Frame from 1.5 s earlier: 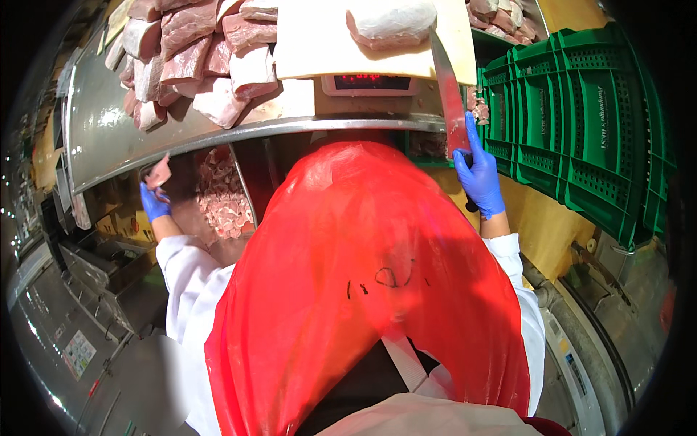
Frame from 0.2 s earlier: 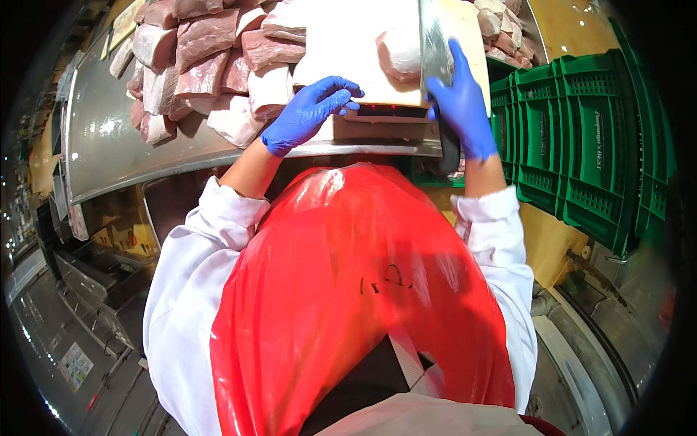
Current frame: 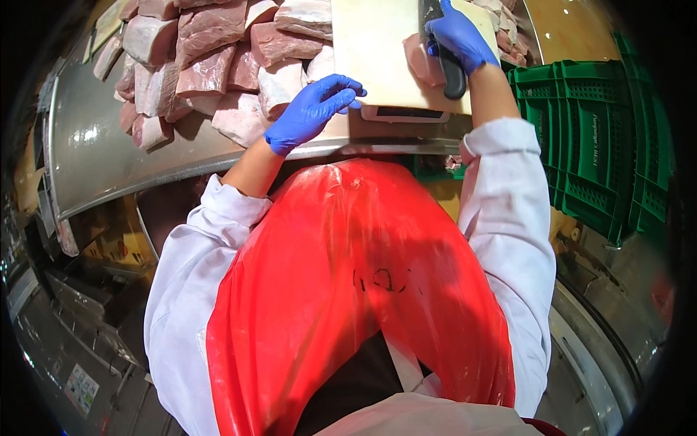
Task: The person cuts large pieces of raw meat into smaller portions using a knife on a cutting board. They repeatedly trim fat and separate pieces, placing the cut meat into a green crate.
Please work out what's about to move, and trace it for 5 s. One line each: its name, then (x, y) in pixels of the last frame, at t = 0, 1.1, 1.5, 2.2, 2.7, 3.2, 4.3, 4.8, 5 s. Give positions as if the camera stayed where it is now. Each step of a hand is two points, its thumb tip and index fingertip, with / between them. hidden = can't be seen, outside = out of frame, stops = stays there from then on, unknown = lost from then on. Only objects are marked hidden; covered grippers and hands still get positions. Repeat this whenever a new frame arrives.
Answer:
large knife with black handle: (436, 24) (454, 156) (481, 134) (505, 193) (515, 181) (507, 127) (505, 106) (497, 48) (483, 79)
rounded pork chunk with fat cap: (425, 59) (425, 59) (425, 59) (425, 59) (460, 68) (494, 73) (494, 73) (471, 65) (449, 61)
left hand: (356, 92)/(366, 90) (396, 68)/(395, 56) (408, 96)/(410, 89) (479, 55)/(475, 47) (436, 75)/(457, 43) outside (438, 8)/outside (424, 57)/(400, 53) (356, 35)/(347, 39)
right hand: (444, 29)/(445, 8) (447, 195)/(478, 157) (471, 157)/(508, 127) (489, 220)/(513, 195) (500, 196)/(522, 184) (491, 149)/(503, 132) (487, 122)/(501, 108) (489, 52)/(496, 40) (478, 100)/(499, 67)

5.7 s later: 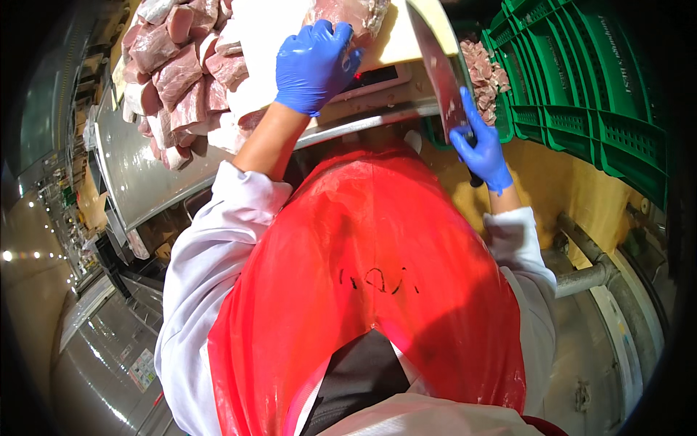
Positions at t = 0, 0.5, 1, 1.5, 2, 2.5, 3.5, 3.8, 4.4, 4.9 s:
large knife with black handle: (448, 89) (345, 53) (346, 55) (343, 143) (333, 109) (519, 135) (405, 83) (392, 62) (367, 26) (377, 110)
rounded pork chunk with fat cap: (348, 17) (345, 25) (345, 25) (345, 25) (345, 25) (338, 22) (372, 4) (377, 0) (367, 1) (367, 1)
thin pink meat trimming: hidden hidden (300, 41) (279, 34) (242, 43) hidden hidden hidden hidden hidden
left hand: (355, 50)/(341, 35) (321, 43)/(315, 44) (289, 47)/(289, 44) (259, 38)/(261, 33) (237, 42)/(240, 36) (317, 17)/(385, 5) (258, 39)/(223, 29) (370, 36)/(364, 32) (339, 25)/(339, 27) (297, 19)/(302, 21)
right hand: (451, 135)/(458, 91) (358, 78)/(358, 31) (352, 80)/(357, 29) (343, 180)/(358, 130) (355, 135)/(349, 84) (501, 157)/(535, 127) (430, 117)/(419, 77) (471, 113)/(480, 74) (378, 62)/(386, 19) (376, 147)/(390, 104)

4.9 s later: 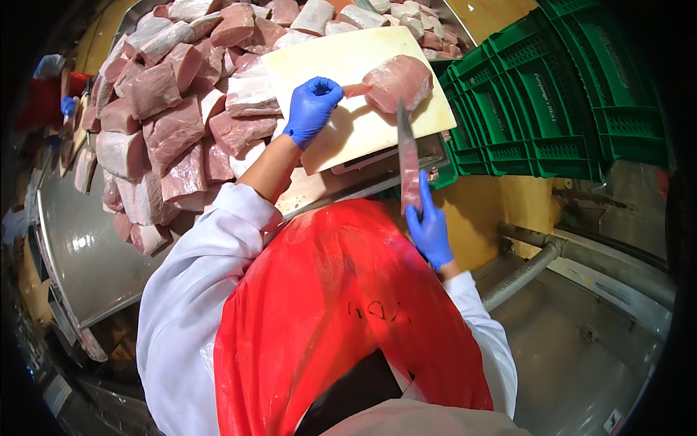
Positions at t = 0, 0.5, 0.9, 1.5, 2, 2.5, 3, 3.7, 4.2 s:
large knife with black handle: (409, 174) (376, 160) (418, 164) (483, 187) (483, 166) (471, 147) (479, 146) (447, 162) (464, 153)
rounded pork chunk with fat cap: (397, 84) (397, 84) (397, 84) (408, 78) (377, 91) outside hidden hidden hidden
long pork loin chunk: (172, 133) (172, 133) (172, 133) (172, 133) (172, 133) (172, 133) (173, 139) (171, 124) (349, 61)
small strip of meat trimming: (355, 90) (335, 83) hidden hidden hidden hidden hidden hidden hidden
left hand: (341, 91)/(342, 93) (326, 76)/(330, 79) (436, 18)/(431, 1) (412, 91)/(403, 61) (364, 72)/(364, 61) outside (192, 133)/(179, 109) (201, 117)/(195, 103) (314, 73)/(276, 25)
right hand: (410, 204)/(422, 169) (385, 175)/(392, 138) (421, 195)/(435, 157) (479, 204)/(492, 177) (482, 188)/(492, 160) (472, 176)/(481, 147) (474, 171)/(488, 142) (440, 195)/(457, 168) (457, 185)/(476, 155)

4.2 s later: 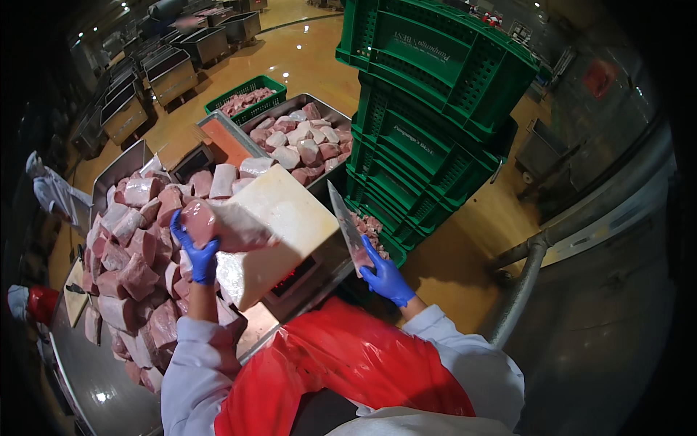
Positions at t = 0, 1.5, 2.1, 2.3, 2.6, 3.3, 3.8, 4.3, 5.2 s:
large knife with black handle: (355, 242) (250, 212) (256, 230) (279, 303) (286, 240) (336, 245) (252, 250) (263, 236) (255, 237)
long pork loin chunk: (223, 227) (243, 250) (243, 250) (243, 250) (261, 236) stops
left hand: (215, 240)/(180, 214) (176, 266)/(172, 256) (182, 259)/(185, 250) (179, 255)/(180, 247) (245, 240)/(238, 230) (228, 270)/(214, 267) (258, 264)/(258, 266) (254, 279)/(244, 277) (239, 255)/(240, 259)
right hand: (363, 271)/(367, 237) (240, 210)/(239, 211) (256, 238)/(256, 221) (287, 308)/(273, 275) (291, 261)/(286, 221) (362, 241)/(334, 235) (292, 250)/(261, 244) (287, 250)/(266, 226) (279, 257)/(261, 230)

